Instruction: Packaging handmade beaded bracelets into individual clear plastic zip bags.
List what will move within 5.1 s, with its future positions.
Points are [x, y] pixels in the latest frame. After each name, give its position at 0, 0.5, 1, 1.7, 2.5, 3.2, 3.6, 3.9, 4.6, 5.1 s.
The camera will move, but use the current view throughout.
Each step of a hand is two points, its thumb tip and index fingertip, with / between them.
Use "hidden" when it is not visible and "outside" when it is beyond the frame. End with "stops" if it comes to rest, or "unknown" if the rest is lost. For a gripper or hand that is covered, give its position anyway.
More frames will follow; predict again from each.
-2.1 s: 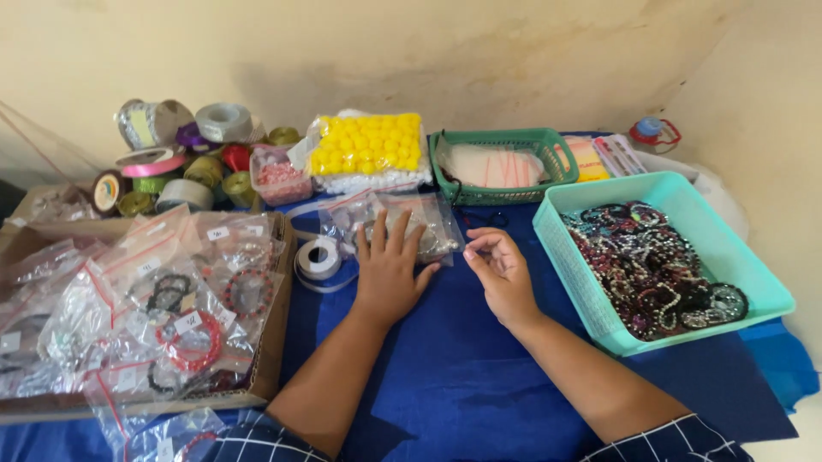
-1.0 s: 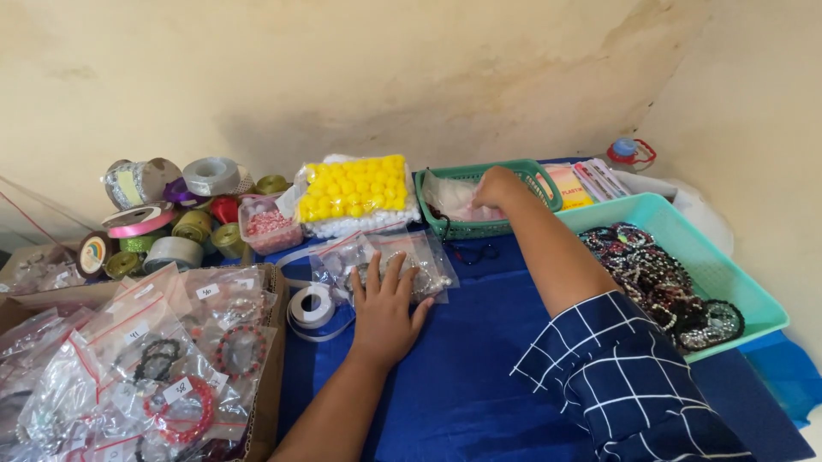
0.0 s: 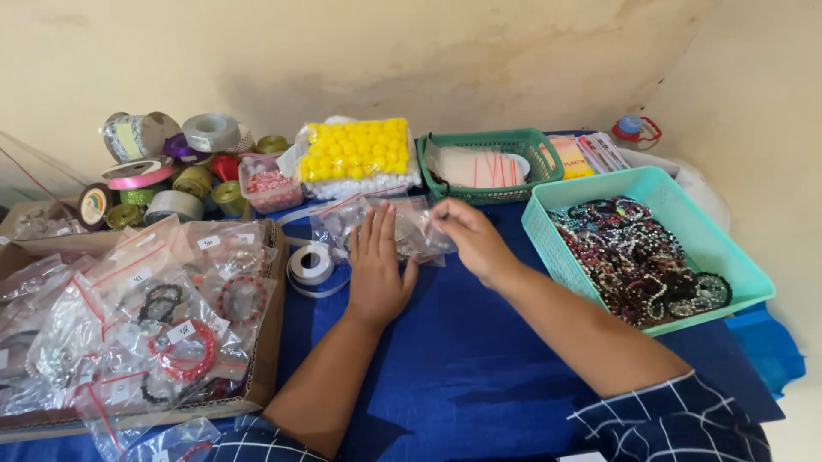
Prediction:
clear plastic zip bag: [426, 234] [448, 246] [436, 232] [425, 246] [427, 251] [436, 251] [431, 257] [427, 261] [422, 275] [425, 277]
left hand: [414, 257]/[388, 207] [412, 253]/[407, 225] [407, 244]/[396, 222] [432, 268]/[418, 237] [434, 274]/[427, 236] [428, 268]/[432, 251] [425, 261]/[387, 208] [436, 269]/[431, 232] [426, 264]/[420, 259] [422, 262]/[419, 259]
right hand: [438, 225]/[432, 225] [485, 229]/[475, 225] [450, 261]/[461, 243] [439, 263]/[443, 251] [445, 256]/[445, 250] [447, 254]/[460, 232] [449, 256]/[449, 241] [443, 260]/[445, 235] [436, 263]/[442, 236] [481, 254]/[484, 229]

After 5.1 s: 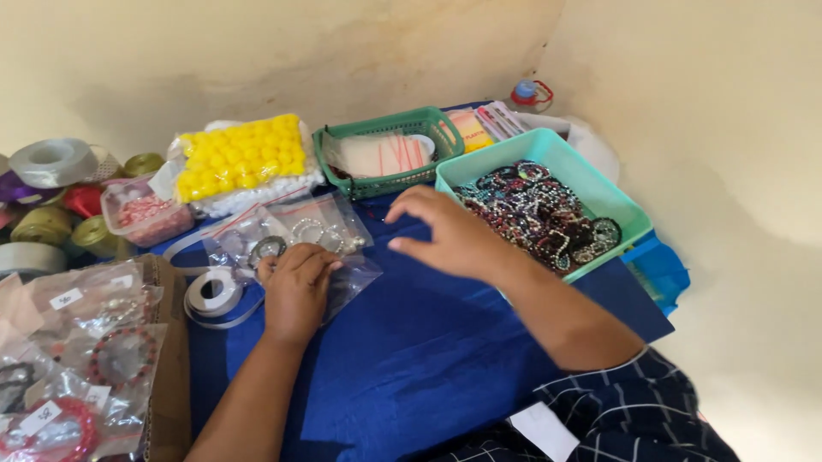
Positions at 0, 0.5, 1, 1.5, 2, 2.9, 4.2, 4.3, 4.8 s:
white and red beaded bracelet: hidden hidden [536, 196] [522, 191] [522, 177] [376, 243] [378, 252] [379, 248] [368, 255]
right hand: [394, 247]/[393, 221] [544, 184]/[539, 186] [535, 207]/[530, 200] [535, 182]/[535, 184] [543, 154]/[514, 163] [395, 227]/[392, 226] [392, 237]/[387, 234] [395, 233]/[389, 231] [387, 244]/[381, 241]

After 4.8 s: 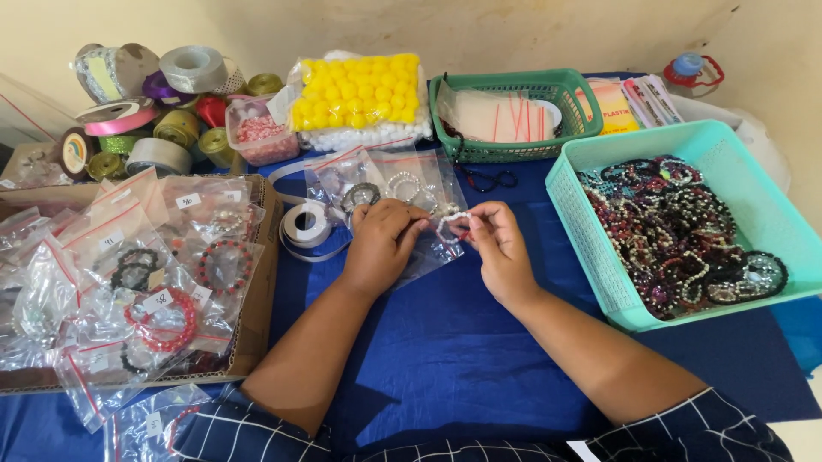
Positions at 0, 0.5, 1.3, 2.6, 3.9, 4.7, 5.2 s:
clear plastic zip bag: [429, 250] [426, 250] [424, 255] [425, 259] [450, 263] [445, 268] [440, 258]
white and red beaded bracelet: [453, 227] [439, 239] [441, 228] [438, 228] [450, 255] [448, 268] [444, 259]
left hand: [424, 225]/[427, 220] [428, 233]/[428, 227] [414, 216]/[414, 211] [425, 228]/[424, 225] [435, 233]/[439, 228] [439, 242]/[442, 240] [428, 228]/[435, 228]
right hand: [475, 220]/[470, 215] [451, 238]/[446, 231] [460, 234]/[469, 216] [451, 234]/[451, 227] [471, 223]/[472, 200] [455, 239]/[469, 210] [464, 228]/[477, 209]

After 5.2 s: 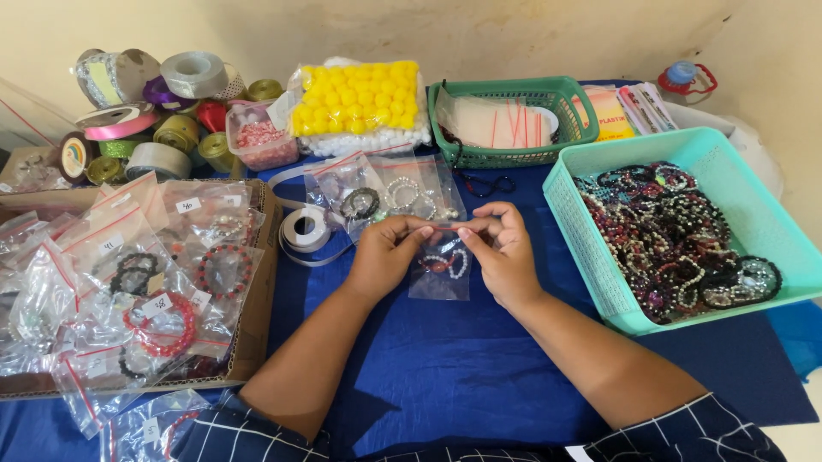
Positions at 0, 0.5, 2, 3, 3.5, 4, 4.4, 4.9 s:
clear plastic zip bag: [441, 262] [438, 259] [416, 196] [411, 199] [399, 198] [395, 189] stops
white and red beaded bracelet: [444, 263] [444, 259] [402, 209] [394, 207] [385, 211] [382, 194] stops
left hand: [428, 232]/[436, 232] [437, 240]/[434, 229] [415, 219]/[389, 178] [417, 224]/[396, 184] [448, 256]/[451, 215] [438, 253]/[447, 234] stops
right hand: [464, 232]/[477, 213] [466, 231]/[468, 212] [467, 229]/[479, 216] [467, 232]/[473, 222] [489, 215]/[499, 205] [507, 120]/[511, 110] [510, 132]/[514, 127] [480, 139]/[504, 131]

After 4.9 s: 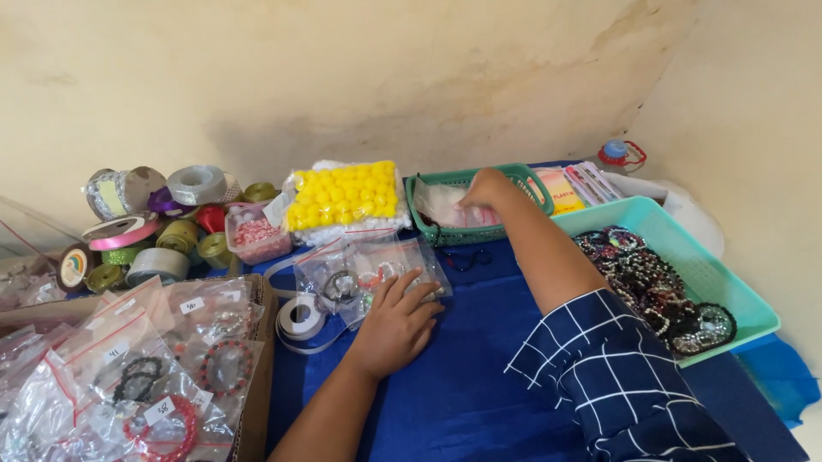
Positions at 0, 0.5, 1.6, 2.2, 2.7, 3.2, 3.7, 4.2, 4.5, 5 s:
clear plastic zip bag: [452, 204] [454, 202] [427, 308] [419, 295] [422, 305] [430, 314] [433, 325] [427, 321] [419, 331] [428, 341]
left hand: [431, 325]/[438, 310] [429, 324]/[436, 309] [414, 313]/[419, 306] [398, 295]/[406, 291] [431, 324]/[419, 294] [440, 331]/[428, 313] [430, 317]/[425, 308] [419, 314]/[413, 310] [419, 307]/[411, 295] [424, 321]/[429, 299]
right hand: [457, 211]/[478, 202] [470, 201]/[470, 197] [439, 318]/[440, 303] [449, 296]/[447, 292] [445, 302]/[448, 299] [444, 309]/[449, 307] [435, 322]/[444, 315] [448, 308]/[443, 306] [435, 318]/[437, 309] [438, 319]/[435, 311]

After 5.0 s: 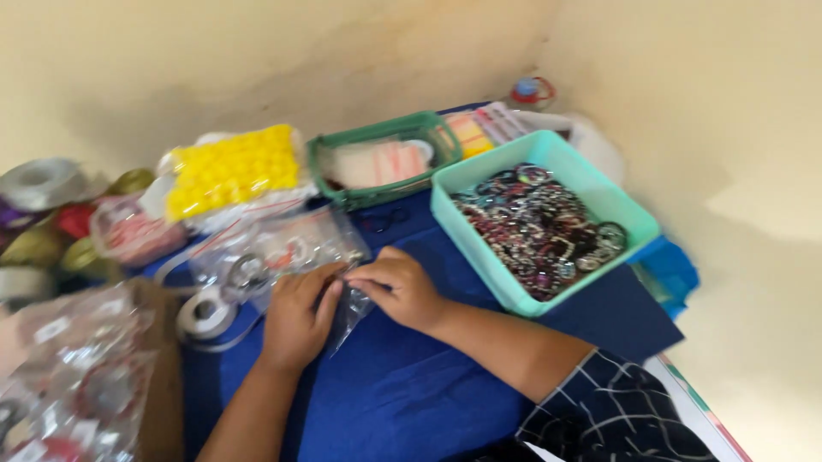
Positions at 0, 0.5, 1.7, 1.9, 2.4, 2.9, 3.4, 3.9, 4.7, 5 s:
clear plastic zip bag: [347, 308] [352, 294] stops
dark red and black beaded bracelet: hidden hidden [564, 216] [562, 209] [525, 185] [389, 240] [372, 265] [377, 264] [359, 289] [355, 290]
left hand: [340, 288]/[342, 266] [360, 307]/[347, 268] [359, 300]/[345, 272] [358, 300]/[344, 271] [359, 300]/[347, 271] [359, 298]/[343, 264] [360, 298]/[342, 259] [361, 296]/[344, 258] [363, 306]/[354, 265] [363, 305]/[351, 263]
right hand: [354, 284]/[351, 276] [354, 296]/[363, 276] [559, 224]/[567, 215] [561, 213]/[567, 207] [534, 181]/[532, 178] [405, 231]/[401, 227] [389, 264]/[383, 260] [389, 263]/[379, 249] [380, 286]/[379, 278] [376, 290]/[365, 280]

